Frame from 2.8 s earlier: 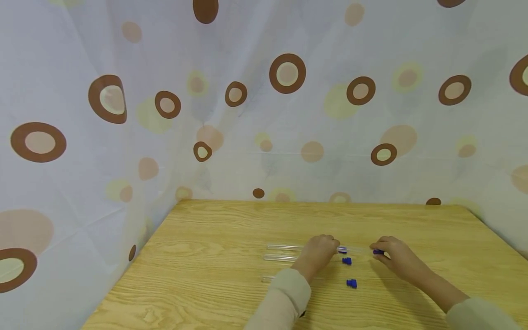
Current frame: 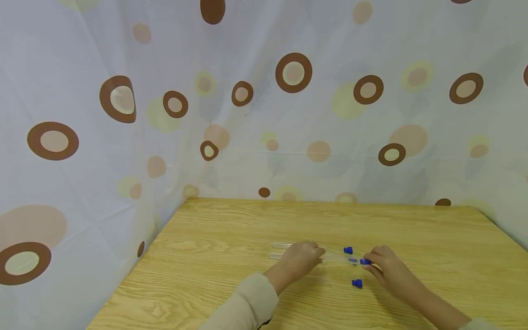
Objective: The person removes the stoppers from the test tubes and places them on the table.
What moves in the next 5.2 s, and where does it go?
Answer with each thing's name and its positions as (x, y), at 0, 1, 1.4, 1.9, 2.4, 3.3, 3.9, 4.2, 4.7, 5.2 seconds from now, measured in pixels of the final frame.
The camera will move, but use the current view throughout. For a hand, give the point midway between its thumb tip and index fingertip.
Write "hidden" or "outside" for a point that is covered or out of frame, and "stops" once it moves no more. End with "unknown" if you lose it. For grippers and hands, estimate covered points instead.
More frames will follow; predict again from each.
clear glass test tube: (325, 257) (315, 266) (313, 272) (309, 277) (308, 281) (306, 289) (307, 292) stops
blue stopper: (365, 262) (357, 270) (354, 275) (352, 280) (350, 283) (348, 292) (348, 295) stops
left hand: (325, 254) (317, 263) (314, 267) (311, 272) (308, 276) (306, 285) (305, 287) stops
right hand: (364, 261) (357, 269) (355, 273) (351, 278) (348, 281) (345, 290) (344, 293) stops

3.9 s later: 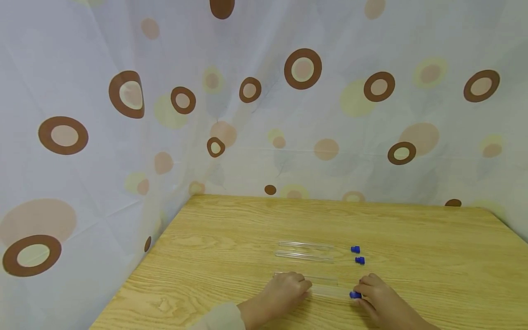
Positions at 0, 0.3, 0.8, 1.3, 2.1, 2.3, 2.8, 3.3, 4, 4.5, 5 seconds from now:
right hand: (352, 293) (352, 293) (352, 293) (352, 295) (353, 295) (353, 297) (352, 299) (353, 299) (356, 302) stops

